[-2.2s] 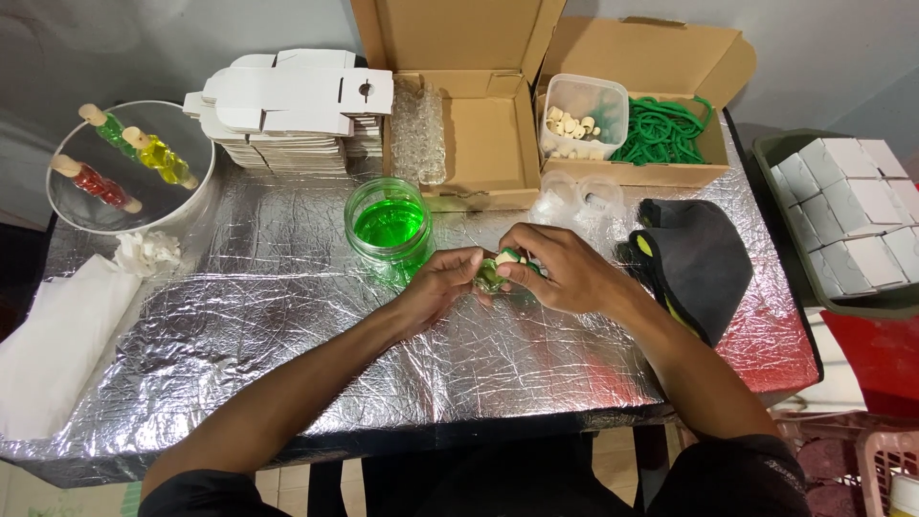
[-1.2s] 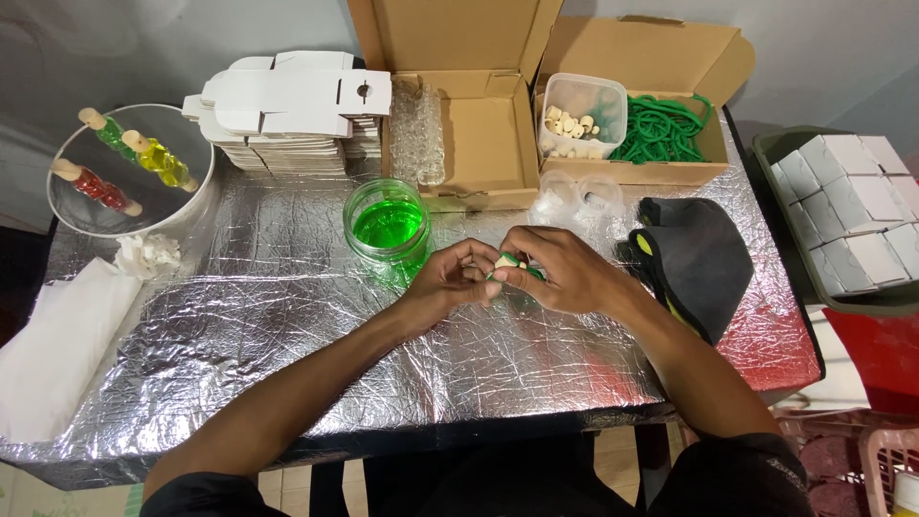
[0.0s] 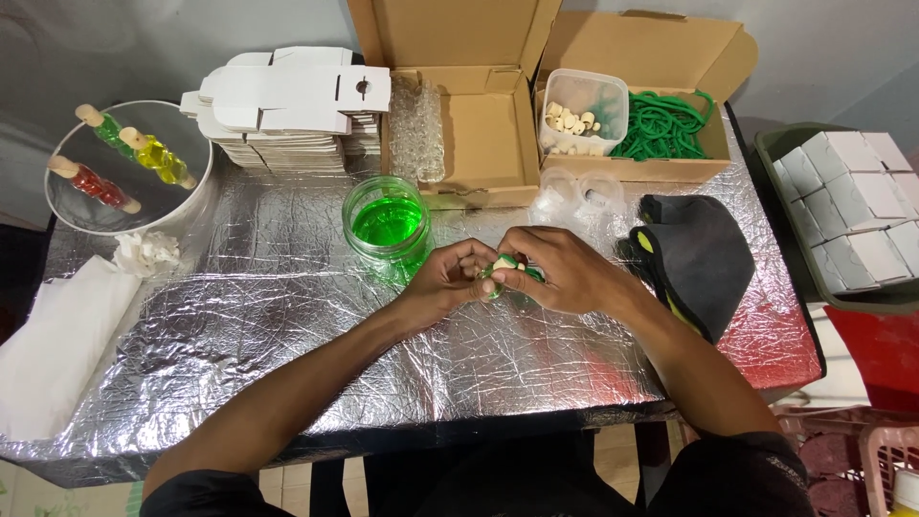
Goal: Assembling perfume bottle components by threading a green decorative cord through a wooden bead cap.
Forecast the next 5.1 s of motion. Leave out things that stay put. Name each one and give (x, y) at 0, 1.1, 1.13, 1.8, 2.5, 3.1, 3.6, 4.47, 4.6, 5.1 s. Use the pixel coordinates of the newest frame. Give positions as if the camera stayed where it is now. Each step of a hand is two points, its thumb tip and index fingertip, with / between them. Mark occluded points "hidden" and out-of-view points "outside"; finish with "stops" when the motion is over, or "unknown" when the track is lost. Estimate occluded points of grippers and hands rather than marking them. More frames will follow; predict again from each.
left hand: (497, 283)/(501, 260) (497, 282)/(502, 261) (497, 281)/(503, 260) (496, 284)/(502, 263) (499, 285)/(499, 268) (475, 244)/(501, 260) (486, 259)/(499, 250) (489, 264)/(497, 280) (487, 257)/(495, 287) (489, 259)/(495, 289)

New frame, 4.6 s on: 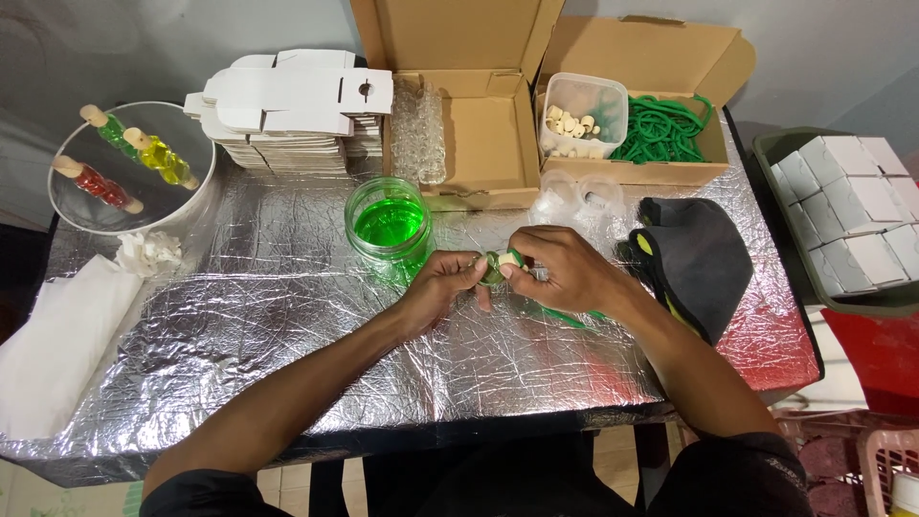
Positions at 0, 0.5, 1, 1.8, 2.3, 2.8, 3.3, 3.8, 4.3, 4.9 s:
left hand: (489, 257)/(496, 288) (490, 259)/(496, 289) (494, 263)/(495, 291) (492, 261)/(500, 270) (496, 282)/(498, 274) (505, 294)/(496, 283) (502, 296)/(482, 289) (490, 272)/(506, 243) (504, 300)/(491, 260) (501, 290)/(491, 241)
right hand: (507, 265)/(525, 270) (510, 269)/(521, 270) (506, 269)/(520, 272) (509, 264)/(518, 266) (508, 263)/(521, 266) (502, 272)/(526, 278) (503, 280)/(520, 291) (505, 270)/(509, 272) (504, 275)/(525, 289) (511, 267)/(494, 264)

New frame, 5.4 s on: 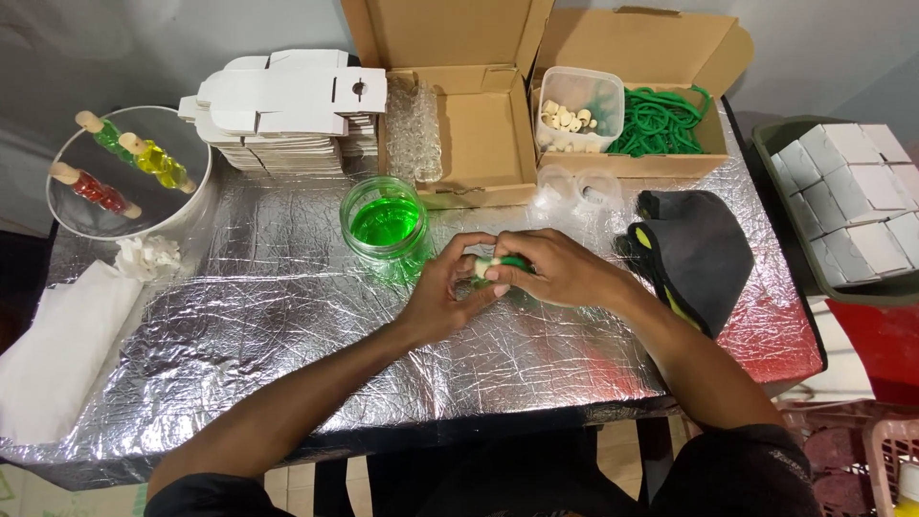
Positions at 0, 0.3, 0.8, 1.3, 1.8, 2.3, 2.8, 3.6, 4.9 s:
small green perfume bottle with wooden cap: (481, 271) (479, 270) (480, 274) (479, 268) (477, 271) (480, 249) (478, 255) (481, 261) (482, 263)
green cord with wooden bead: (514, 263) (519, 252) (519, 252) (521, 251) (517, 254) (502, 240) (496, 247) (504, 250) (506, 241)
left hand: (505, 292)/(500, 241) (497, 277)/(500, 254) (493, 274)/(493, 279) (493, 262)/(497, 255) (494, 267)/(497, 262) (487, 268)/(483, 224) (475, 256)/(482, 238) (477, 271)/(481, 233) (489, 272)/(490, 245)
right hand: (491, 271)/(500, 276) (491, 254)/(500, 266) (495, 247)/(503, 262) (500, 246)/(509, 263) (496, 246)/(504, 265) (502, 232)/(503, 247) (496, 240)/(500, 254) (491, 261)/(481, 247) (495, 257)/(482, 241)

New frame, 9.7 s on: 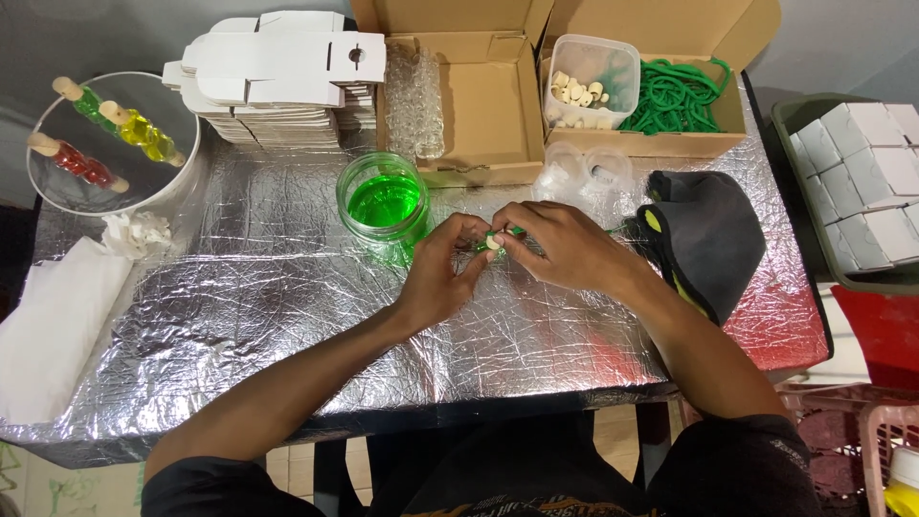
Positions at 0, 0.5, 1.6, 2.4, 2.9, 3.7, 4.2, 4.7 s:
small green perfume bottle with wooden cap: (491, 246) (492, 245) (486, 240) (479, 251) (479, 252) (477, 264) (486, 266) (482, 256)
green cord with wooden bead: (514, 231) (514, 231) (516, 224) (521, 237) (521, 240) (522, 256) (526, 252) (512, 262)
left hand: (492, 252)/(488, 230) (494, 252)/(492, 232) (489, 244)/(489, 223) (496, 254)/(492, 240) (500, 245)/(495, 231) (504, 279)/(487, 224) (504, 277)/(500, 232) (505, 270)/(499, 239)
right hand: (503, 240)/(498, 235) (502, 241)/(500, 235) (511, 230)/(494, 225) (503, 236)/(502, 238) (505, 242)/(502, 240) (497, 264)/(498, 255) (507, 257)/(514, 256) (505, 239)/(508, 251)

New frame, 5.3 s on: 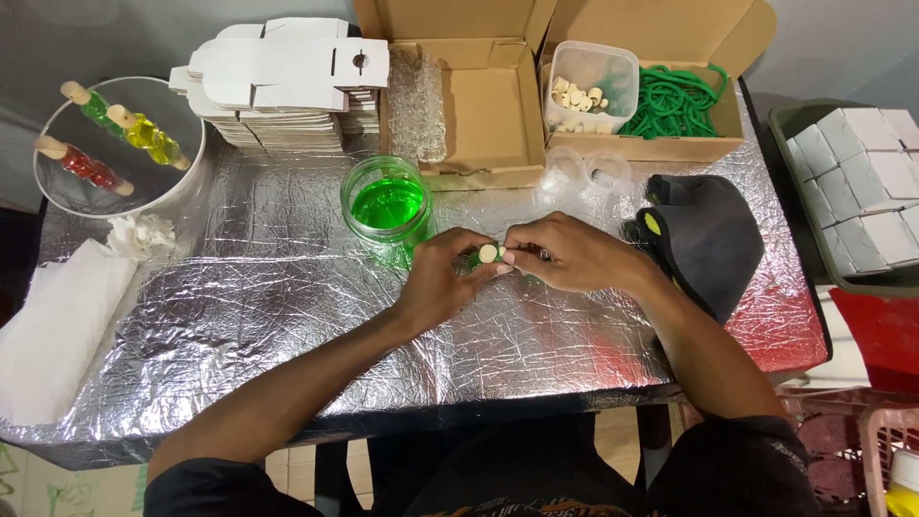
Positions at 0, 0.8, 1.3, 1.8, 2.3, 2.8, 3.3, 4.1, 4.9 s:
small green perfume bottle with wooden cap: (484, 257) (483, 264) (477, 266) (477, 265) (482, 270) (481, 268) (478, 267) (480, 277) (474, 271)
green cord with wooden bead: (520, 254) (513, 260) (517, 257) (517, 241) (518, 247) (512, 253) (528, 251) (535, 252) (528, 236)
left hand: (505, 269)/(494, 245) (506, 269)/(505, 257) (501, 274)/(497, 263) (498, 271)/(495, 257) (503, 274)/(501, 262) (500, 273)/(501, 261) (500, 270)/(503, 262) (499, 283)/(495, 273) (504, 280)/(492, 266)
right hand: (507, 258)/(502, 261) (518, 263)/(504, 268) (517, 260)/(511, 270) (530, 237)/(532, 250) (520, 249)/(517, 248) (516, 232)/(507, 236) (499, 257)/(503, 262) (506, 264)/(508, 269) (538, 214)/(548, 232)

